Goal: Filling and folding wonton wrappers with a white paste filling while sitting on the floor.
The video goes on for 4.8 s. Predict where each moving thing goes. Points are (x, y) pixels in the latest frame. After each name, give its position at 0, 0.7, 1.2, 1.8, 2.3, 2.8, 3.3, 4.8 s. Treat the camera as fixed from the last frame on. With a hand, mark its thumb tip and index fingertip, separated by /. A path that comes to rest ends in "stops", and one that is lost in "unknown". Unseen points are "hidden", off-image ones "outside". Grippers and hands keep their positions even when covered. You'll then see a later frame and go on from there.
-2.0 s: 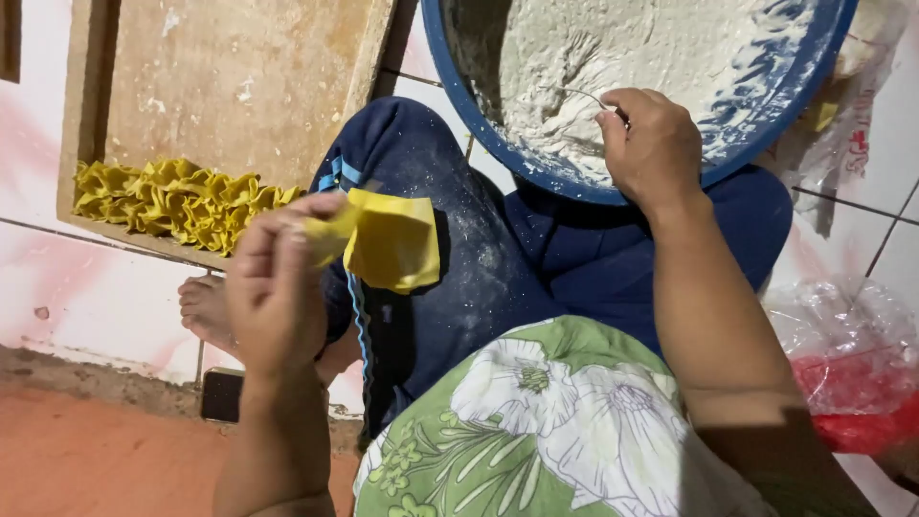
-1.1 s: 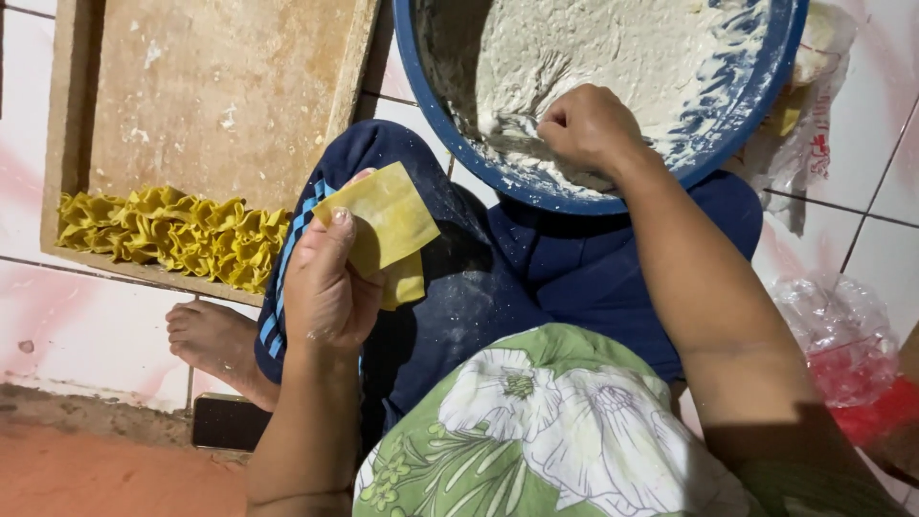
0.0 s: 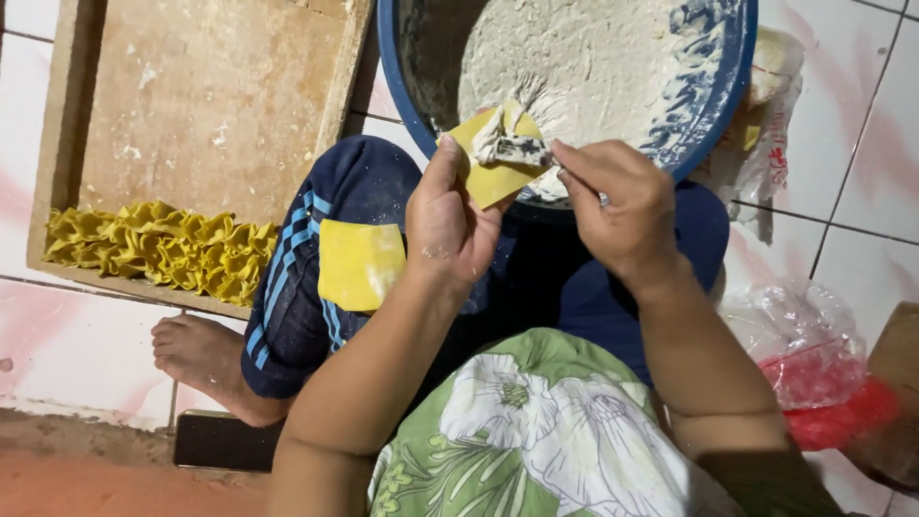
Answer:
metal fork: (554, 158) (565, 132) (575, 135) (574, 146) (565, 159) (587, 135) (557, 170) (592, 135)
yellow wonton wrapper: (495, 155) (507, 147) (496, 133) (497, 129) (493, 127) (528, 146) (522, 200) (531, 151)
left hand: (445, 134)/(478, 119) (458, 142)/(477, 134) (443, 116)/(473, 99) (443, 124)/(467, 106) (441, 119)/(466, 104) (473, 131)/(498, 126) (506, 138)/(551, 156) (509, 155)/(527, 134)
right hand: (561, 168)/(550, 148) (579, 149)/(568, 133) (586, 157)/(577, 144) (583, 155)/(575, 143) (572, 173)/(567, 162) (568, 160)/(581, 137) (557, 157)/(550, 171) (537, 148)/(553, 145)

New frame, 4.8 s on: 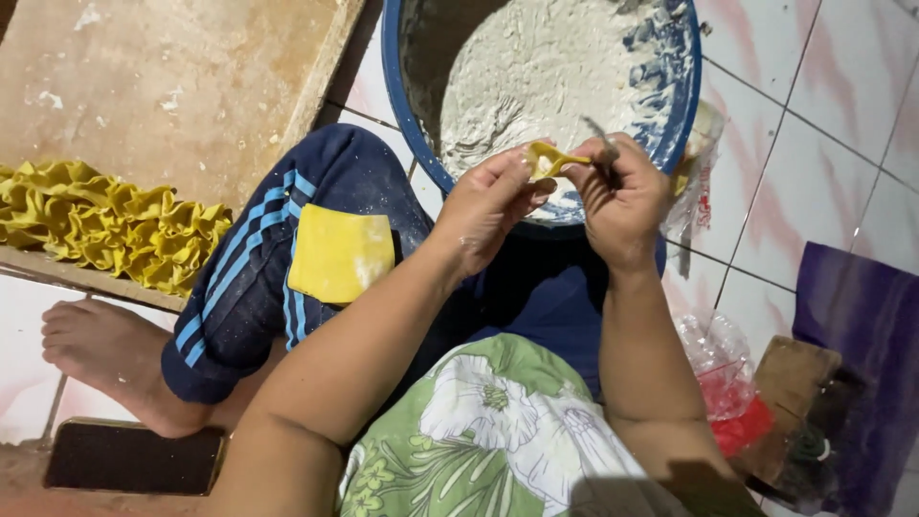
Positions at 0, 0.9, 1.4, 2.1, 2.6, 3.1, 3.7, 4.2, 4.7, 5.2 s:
metal fork: (610, 154) (570, 162) (574, 157) (603, 160) (565, 159) (553, 155) (575, 169) (587, 155) (600, 152) (550, 140)
yellow wonton wrapper: (547, 161) (527, 177) (527, 167) (545, 174) (550, 161) (538, 165) (540, 171) (536, 177) (532, 176) (47, 137)
left hand: (527, 162)/(538, 147) (529, 169)/(532, 158) (516, 160)/(521, 152) (531, 173)/(530, 162) (531, 179)/(544, 160) (525, 179)/(535, 160) (530, 177)/(527, 165) (531, 191)/(529, 159) (512, 213)/(520, 192) (47, 139)/(45, 128)
right hand: (557, 159)/(573, 158) (525, 171)/(535, 170) (536, 159)/(535, 154) (571, 172)/(567, 171) (549, 178)/(547, 171) (549, 173)/(538, 171) (553, 174)/(554, 170) (549, 188)/(557, 169) (571, 161)/(579, 143) (551, 161)/(546, 137)

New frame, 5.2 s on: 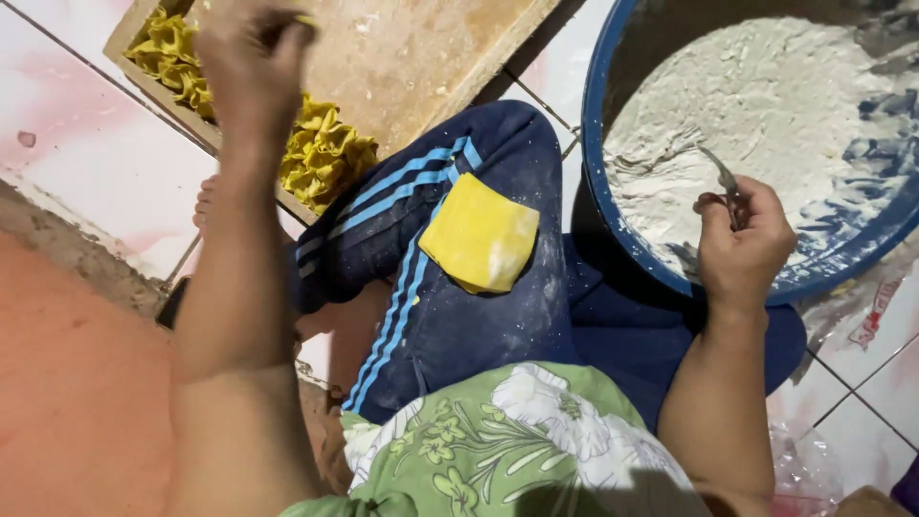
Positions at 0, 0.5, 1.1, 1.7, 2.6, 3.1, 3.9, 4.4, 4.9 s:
metal fork: (729, 187) (719, 187) (718, 183) (727, 223) (698, 205) (734, 218) (707, 209) (752, 192) (773, 237)
yellow wonton wrapper: hidden hidden (480, 230) (476, 234) (512, 143) (640, 181) (611, 148) (616, 149) (634, 239)
left hand: (297, 26)/(301, 16) (219, 39)/(243, 41) (324, 44)/(335, 27) (510, 289)/(531, 269) (530, 133)/(531, 130) (639, 154)/(657, 156) (614, 125)/(652, 105) (619, 127)/(655, 113) (648, 177)/(652, 207)
right hand: (719, 208)/(727, 182) (710, 204)/(717, 184) (712, 201)/(717, 179) (725, 225)/(730, 225) (704, 213)/(695, 207) (723, 234)/(736, 216) (725, 227)/(718, 231) (757, 205)/(754, 191) (781, 235)/(781, 232)

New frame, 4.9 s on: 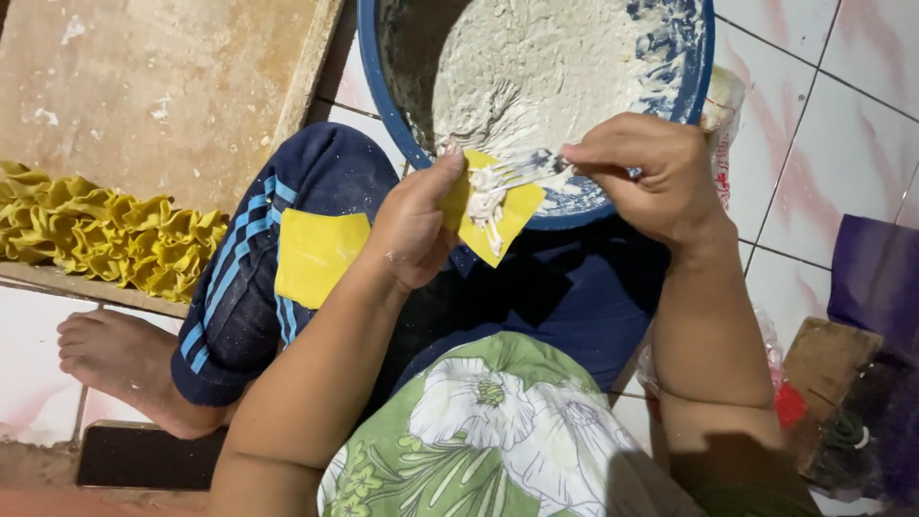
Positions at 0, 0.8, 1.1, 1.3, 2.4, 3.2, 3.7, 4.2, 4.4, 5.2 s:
metal fork: (563, 161) (575, 211) (551, 211) (553, 197) (570, 215) (560, 205) (607, 167) (560, 175) (577, 159) (552, 111)
yellow wonton wrapper: (491, 203) (499, 189) (494, 210) (494, 218) (510, 202) (501, 188) (523, 191) (528, 182) (550, 167) (205, 109)
left hand: (446, 151)/(472, 174) (457, 152)/(498, 174) (469, 170)/(512, 224) (474, 170)/(518, 215) (511, 199)/(509, 174) (502, 180)/(508, 168) (507, 187)/(511, 167) (511, 191)/(512, 170) (514, 200)/(524, 156) (192, 140)/(140, 97)
right hand: (570, 155)/(564, 155) (518, 185)/(522, 182) (494, 206)/(511, 189) (493, 203)/(508, 188) (502, 203)/(510, 193) (501, 179)/(506, 172) (555, 186)/(555, 173) (514, 208)/(537, 180) (552, 182)/(550, 168) (556, 144)/(543, 119)

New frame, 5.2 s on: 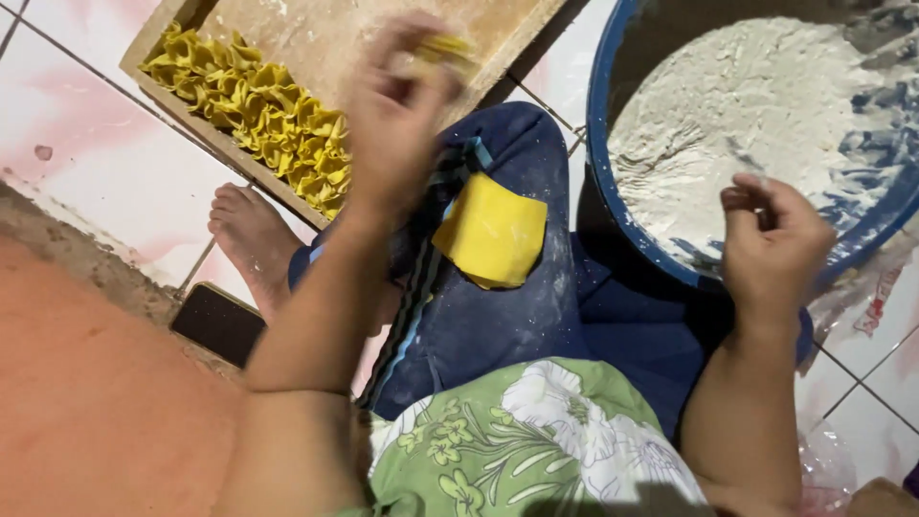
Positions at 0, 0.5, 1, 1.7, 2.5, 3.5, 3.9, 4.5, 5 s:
metal fork: (755, 175) (716, 183) (711, 182) (711, 197) (706, 210) (731, 223) (770, 252) (766, 247) (815, 257)
yellow wonton wrapper: (442, 53) (197, 10) (213, 31) hidden hidden hidden hidden hidden hidden
yellow wonton wrapper: (492, 230) (492, 230) (492, 230) (497, 230) (564, 171) (633, 184) (660, 195) (671, 250) (709, 229)
left hand: (451, 78)/(442, 27) (197, 16)/(179, 12) (207, 35)/(208, 38) (524, 298)/(544, 272) (575, 145)/(570, 145) (610, 150)/(631, 151) (641, 155)/(664, 164) (701, 194)/(711, 237) (715, 219)/(726, 199)
right hand: (743, 208)/(742, 179) (709, 196)/(712, 183) (703, 192)/(712, 179) (720, 216)/(721, 204) (704, 210)/(693, 221) (725, 230)/(737, 219) (729, 234)/(755, 213) (720, 243)/(737, 222) (738, 228)/(763, 224)

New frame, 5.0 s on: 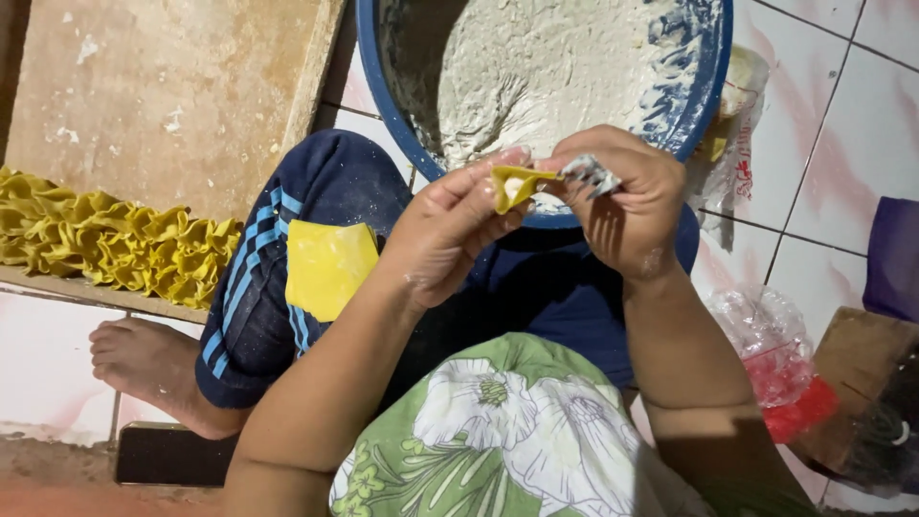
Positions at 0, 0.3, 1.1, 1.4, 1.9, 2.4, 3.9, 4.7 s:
metal fork: (597, 178) (577, 211) (590, 172) (603, 175) (583, 174) (549, 174) (511, 147) (512, 145)
yellow wonton wrapper: (518, 184) (514, 201) (513, 194) (526, 203) (527, 194) (524, 187) (220, 203) (209, 229)
left hand: (497, 181)/(514, 152) (510, 195)/(515, 170) (495, 185)/(505, 176) (508, 193)/(515, 183) (523, 201)/(516, 178) (511, 202)/(520, 173) (215, 209)/(203, 208) (199, 222)/(192, 204)
right hand: (527, 178)/(541, 167) (525, 205)/(530, 192) (542, 163)/(542, 158) (566, 187)/(562, 185) (529, 217)/(545, 184) (538, 174)/(531, 180) (521, 164)/(519, 155) (517, 160)/(520, 150)

